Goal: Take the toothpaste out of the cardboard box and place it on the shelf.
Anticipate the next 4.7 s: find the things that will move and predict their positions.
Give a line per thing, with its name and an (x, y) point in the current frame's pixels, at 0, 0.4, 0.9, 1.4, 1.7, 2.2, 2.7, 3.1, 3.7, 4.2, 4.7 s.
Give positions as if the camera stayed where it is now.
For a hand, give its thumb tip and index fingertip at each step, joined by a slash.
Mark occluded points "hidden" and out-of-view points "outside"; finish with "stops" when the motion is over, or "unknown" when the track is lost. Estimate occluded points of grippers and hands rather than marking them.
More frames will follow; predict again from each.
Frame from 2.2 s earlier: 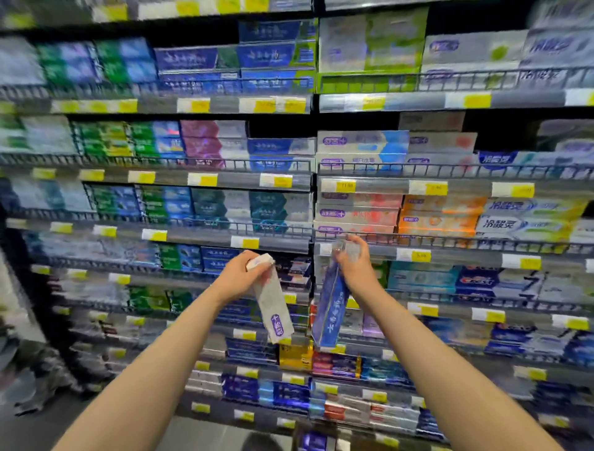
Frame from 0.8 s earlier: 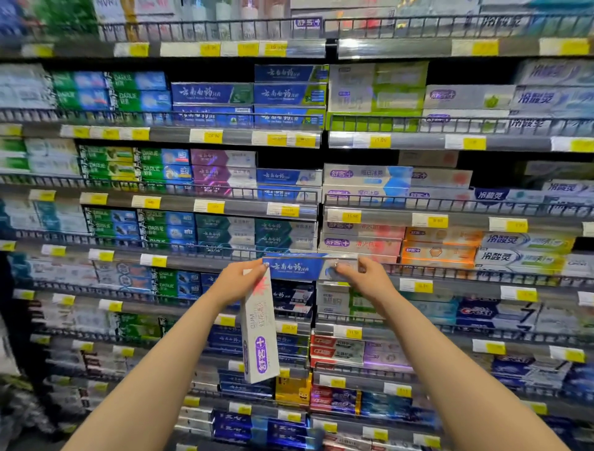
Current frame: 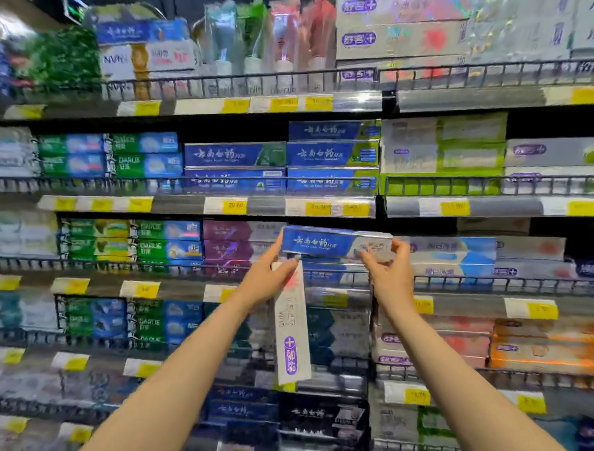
blue Yunnan Baiyao toothpaste box: (336, 245) (339, 242) (335, 235) (329, 233) (330, 232) (325, 232) stops
white Saky toothpaste box with purple logo: (291, 322) (293, 317) (292, 318) (303, 320) (304, 321) (323, 321) (463, 359) outside outside outside (521, 276)
left hand: (296, 257)/(284, 228) (304, 256)/(291, 229) (311, 264)/(294, 239) (321, 267)/(294, 234) (325, 268)/(297, 234) (329, 266)/(319, 239) (471, 301)/(455, 276) outside outside (570, 276)/(537, 260) (525, 279)/(492, 261)
right hand: (358, 248)/(380, 241) (372, 255)/(370, 227) (362, 247)/(364, 220) (375, 257)/(374, 216) (372, 266)/(363, 236) (360, 272)/(362, 259) (460, 358)/(465, 351) outside outside outside (579, 263)/(570, 251)

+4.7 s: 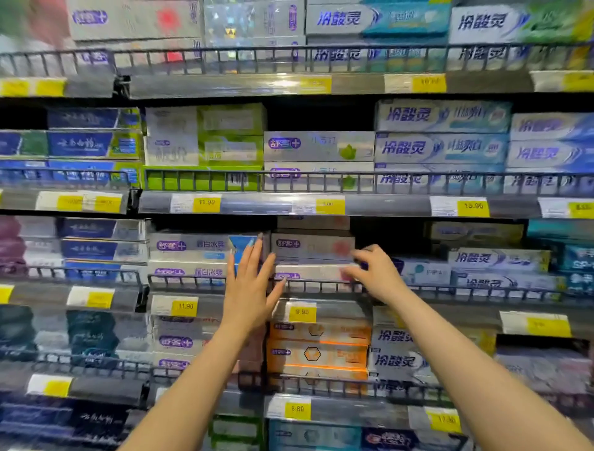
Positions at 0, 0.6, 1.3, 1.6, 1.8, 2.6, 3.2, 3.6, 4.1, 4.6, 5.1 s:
white Saky toothpaste box with purple logo: hidden hidden hidden outside outside outside outside outside outside outside (365, 340)
white Saky toothpaste box with red hexagon: hidden hidden hidden outside outside outside outside outside outside outside (253, 428)
left hand: (282, 279)/(270, 260) (280, 332)/(273, 313) outside outside outside outside outside outside outside (281, 375)/(264, 372) (310, 357)/(304, 299)
right hand: (342, 264)/(349, 251) (328, 332)/(324, 316) outside outside outside outside outside outside outside (376, 446)/(379, 436) (410, 340)/(405, 339)

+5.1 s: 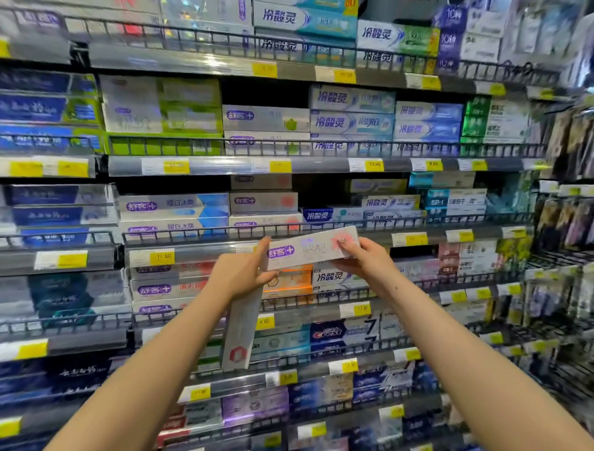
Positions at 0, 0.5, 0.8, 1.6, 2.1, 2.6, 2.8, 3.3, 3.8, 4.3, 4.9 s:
white Saky toothpaste box with purple logo: (312, 247) (283, 229) (290, 227) (285, 206) (286, 219) (293, 204) (276, 195) (266, 201) stops
white Saky toothpaste box with red hexagon: (242, 318) (211, 297) (226, 294) (238, 273) (234, 289) (220, 283) (216, 279) (216, 270) (261, 231) (291, 226) (286, 242)
left hand: (278, 266)/(269, 231) (253, 243)/(247, 221) (262, 242)/(252, 223) (260, 212)/(246, 204) (259, 229)/(248, 213) (236, 219)/(224, 211) (232, 216)/(224, 210) (224, 209)/(219, 209) (237, 175)/(233, 187) (263, 225)/(267, 224) (283, 238)/(282, 239)
right hand: (338, 240)/(335, 244) (320, 239)/(315, 205) (323, 238)/(315, 211) (310, 217)/(310, 204) (316, 218)/(317, 205) (315, 207)/(313, 203) (295, 196)/(295, 192) (293, 206)/(299, 194) (272, 256)/(275, 244) (314, 239)/(317, 214) (306, 220)/(309, 203)

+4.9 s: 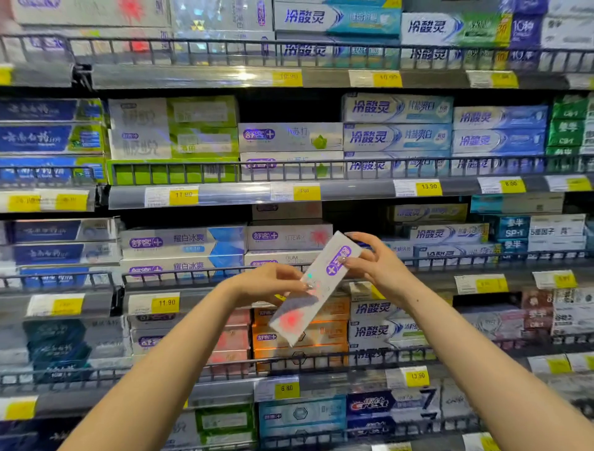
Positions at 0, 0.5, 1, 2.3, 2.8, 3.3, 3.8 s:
white Saky toothpaste box with red hexagon: (315, 288) (319, 243) (303, 241) hidden hidden hidden hidden
left hand: (310, 286)/(310, 285) (307, 235)/(296, 235) (250, 238)/(238, 223) outside outside outside outside
right hand: (342, 261)/(346, 237) (343, 265)/(345, 254) (329, 238)/(334, 220) outside outside outside outside

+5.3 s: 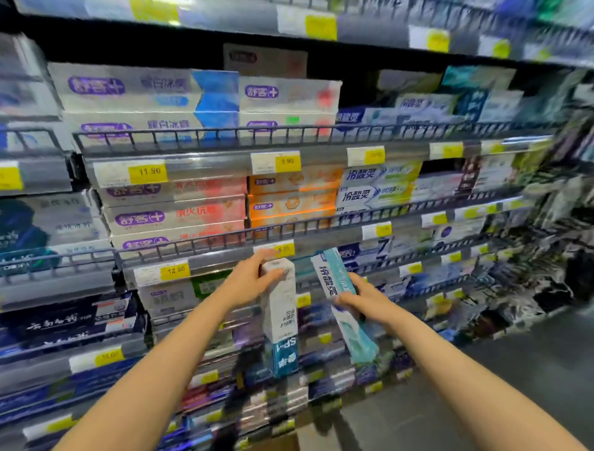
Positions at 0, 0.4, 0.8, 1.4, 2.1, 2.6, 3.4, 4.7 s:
teal and white Lengsuanling toothpaste box: (343, 305) (464, 264) (458, 208) (473, 150) (504, 150) (509, 187) (477, 113) (431, 130)
white and teal SP-1 toothpaste box: (280, 318) (384, 260) (373, 247) (387, 227) (437, 228) (452, 206) (409, 187) (419, 173)
left hand: (281, 268)/(278, 250) (372, 194)/(358, 184) (393, 161)/(389, 166) (433, 163)/(421, 164) (469, 159)/(456, 156) (494, 148)/(494, 151) (439, 103)/(426, 108) (441, 95)/(420, 104)
right hand: (330, 295)/(330, 276) (445, 263)/(447, 236) (449, 213)/(453, 186) (480, 161)/(479, 144) (508, 143)/(507, 138) (502, 179)/(488, 167) (512, 108)/(510, 102) (465, 118)/(455, 104)

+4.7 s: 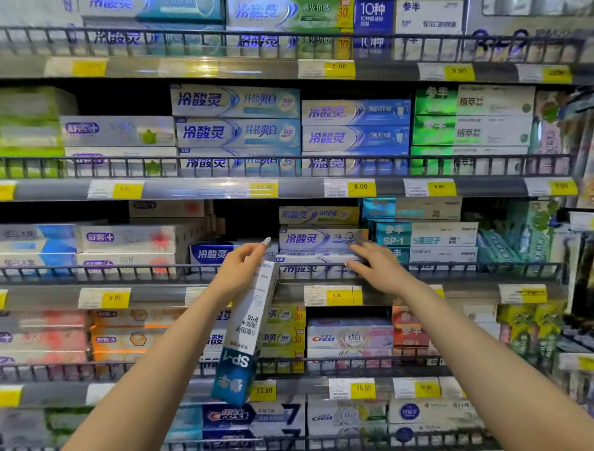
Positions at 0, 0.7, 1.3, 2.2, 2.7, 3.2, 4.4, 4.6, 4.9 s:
white and teal SP-1 toothpaste box: (247, 327) (289, 292) (276, 285) (275, 313) (315, 305) (460, 402) (440, 246) (435, 248) (431, 260)
left hand: (267, 240)/(270, 245) (262, 226)/(262, 236) (224, 254)/(233, 269) (227, 335)/(238, 289) (270, 326)/(269, 276) (446, 345)/(439, 325) (381, 257)/(361, 247) (390, 257)/(363, 246) (390, 258)/(366, 250)
right hand: (347, 260)/(347, 241) (284, 297)/(294, 285) (326, 300)/(322, 286) (320, 314)/(319, 296) (359, 321)/(364, 289) (446, 322)/(441, 284) (458, 241)/(447, 222) (448, 246)/(436, 230) (445, 256)/(431, 241)

